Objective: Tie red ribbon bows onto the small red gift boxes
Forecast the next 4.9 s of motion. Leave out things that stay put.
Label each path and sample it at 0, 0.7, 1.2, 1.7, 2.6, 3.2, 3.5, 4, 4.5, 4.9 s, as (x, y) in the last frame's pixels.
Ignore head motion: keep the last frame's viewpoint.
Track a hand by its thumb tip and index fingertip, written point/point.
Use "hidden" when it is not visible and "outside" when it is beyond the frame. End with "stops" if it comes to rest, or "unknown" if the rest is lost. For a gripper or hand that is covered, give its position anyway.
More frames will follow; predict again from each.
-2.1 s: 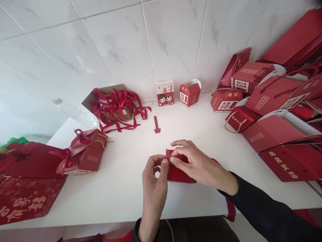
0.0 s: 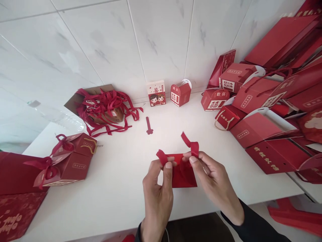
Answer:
red gift box with rounded flaps: (181, 171) (182, 176) (184, 178) (184, 180) (185, 179) (184, 179) (184, 180) stops
red satin ribbon: (190, 149) (175, 161) (168, 163) (176, 163) (176, 166) (177, 169) (177, 169) (179, 170) (183, 179) (183, 177)
left hand: (169, 161)/(176, 165) (175, 159)/(185, 174) (172, 166)/(182, 158) (177, 168)/(181, 170) (174, 167)/(176, 168) (177, 171)/(180, 170) (171, 174)/(174, 173) (172, 179)/(175, 177) (151, 182)/(164, 177) (167, 173)/(175, 170)
right hand: (189, 156)/(183, 160) (185, 161)/(183, 167) (179, 162)/(174, 167) (182, 167)/(180, 164) (183, 158)/(173, 148) (186, 163)/(191, 166) (189, 170)/(186, 169) (192, 165)/(193, 171) (208, 160)/(208, 164) (189, 161)/(189, 158)

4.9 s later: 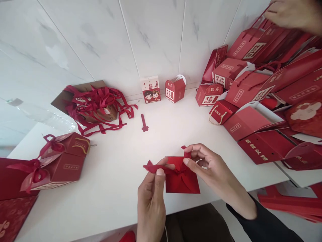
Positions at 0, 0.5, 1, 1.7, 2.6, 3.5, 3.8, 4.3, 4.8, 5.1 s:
red gift box with rounded flaps: (182, 175) (183, 175) (183, 174) (181, 173) (176, 175) (176, 176) (176, 176) (175, 178) (175, 179) (175, 181)
red satin ribbon: (178, 171) (176, 159) (178, 162) (172, 167) (170, 171) (172, 173) (172, 173) (170, 175) (171, 176) (173, 176)
left hand: (162, 169)/(170, 166) (176, 165)/(182, 173) (170, 166)/(175, 164) (159, 164)/(159, 168) (140, 171)/(142, 165) (144, 162)/(151, 166) (155, 164)/(151, 164) (136, 167)/(150, 161) (150, 168)/(151, 191) (169, 161)/(169, 183)
right hand: (184, 155)/(184, 153) (185, 159)/(175, 151) (187, 160)/(181, 152) (190, 162)/(186, 164) (191, 161)/(187, 163) (190, 163)/(187, 166) (188, 166)/(187, 170) (188, 164)/(189, 170) (187, 167)/(188, 173) (176, 172)/(169, 163)

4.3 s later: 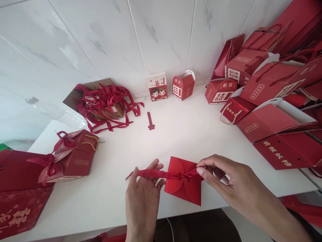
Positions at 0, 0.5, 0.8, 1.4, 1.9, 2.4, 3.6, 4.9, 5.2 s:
red gift box with rounded flaps: (183, 180) (183, 181) (184, 184) (185, 184) (186, 185) (196, 187) (199, 188) (198, 183) (197, 182)
red satin ribbon: (177, 176) (179, 177) (181, 178) (181, 173) (183, 168) (188, 172) (191, 166) (189, 176) (192, 176)
left hand: (142, 166)/(156, 160) (157, 169)/(158, 191) (177, 163)/(177, 185) (177, 173)/(178, 168) (178, 166)/(181, 169) (189, 170)/(197, 167) (192, 162)/(196, 184) (183, 177)/(192, 169) (181, 176)/(193, 173)
right hand: (198, 167)/(199, 172) (196, 169)/(197, 176) (184, 174)/(177, 164) (183, 170)/(182, 177) (194, 167)/(190, 171) (195, 169)/(185, 172) (196, 167)/(192, 164) (198, 174)/(196, 176) (198, 171)/(197, 175)

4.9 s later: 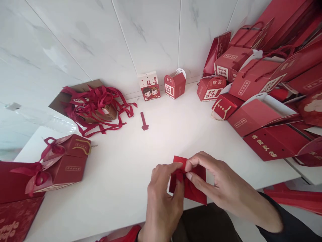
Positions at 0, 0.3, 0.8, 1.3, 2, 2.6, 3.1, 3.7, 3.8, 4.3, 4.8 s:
red satin ribbon: (182, 175) (184, 175) (184, 177) (185, 174) (183, 177) (183, 173) (189, 176) (188, 190) (189, 186) (190, 179) (191, 177)
left hand: (176, 176)/(184, 167) (174, 175)/(185, 172) (174, 177)/(183, 175) (175, 178)/(181, 178) (168, 188)/(173, 192) (168, 179)/(172, 187) (171, 181)/(175, 183) (171, 183)/(175, 190) (171, 184)/(175, 191) (169, 186)/(170, 193) (170, 193)/(174, 189)
right hand: (190, 172)/(187, 174) (189, 170)/(189, 173) (189, 166)/(181, 163) (192, 166)/(191, 170) (200, 162)/(201, 166) (191, 184)/(188, 189) (196, 167)/(188, 160) (192, 180)/(195, 186) (192, 171)/(197, 180) (197, 162)/(203, 170) (207, 165)/(203, 162)

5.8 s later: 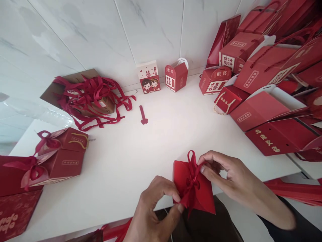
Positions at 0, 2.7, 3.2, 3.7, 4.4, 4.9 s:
red gift box with rounded flaps: (193, 186) (85, 139) stops
red satin ribbon: (193, 179) (76, 135) stops
red gift box with white label: (177, 76) (177, 76) (177, 76) (171, 80) (168, 134) (171, 133)
left hand: (177, 200)/(178, 205) (111, 149)/(103, 145) (121, 140)/(117, 136) (120, 143)/(124, 138) (117, 132)/(115, 122) unknown

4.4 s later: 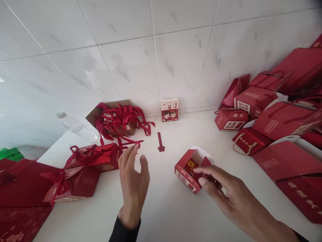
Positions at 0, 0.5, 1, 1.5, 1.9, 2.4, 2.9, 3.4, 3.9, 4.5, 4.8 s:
red gift box with white label: (192, 169) (205, 174) (199, 187) (200, 215) (199, 215) (201, 217) (202, 217) (201, 216) (200, 214) (206, 215) (203, 216)
second red satin ribbon: hidden (256, 222) (228, 234) (231, 240) (231, 241) outside outside outside outside outside outside
right hand: (200, 178)/(193, 173) (287, 165)/(272, 186) (220, 179)/(212, 191) (218, 207)/(228, 228) (216, 208)/(223, 231) (206, 202)/(213, 221) (207, 202)/(218, 224) (208, 204)/(219, 224) (210, 205)/(219, 223) (212, 200)/(202, 188) (194, 201)/(193, 206)

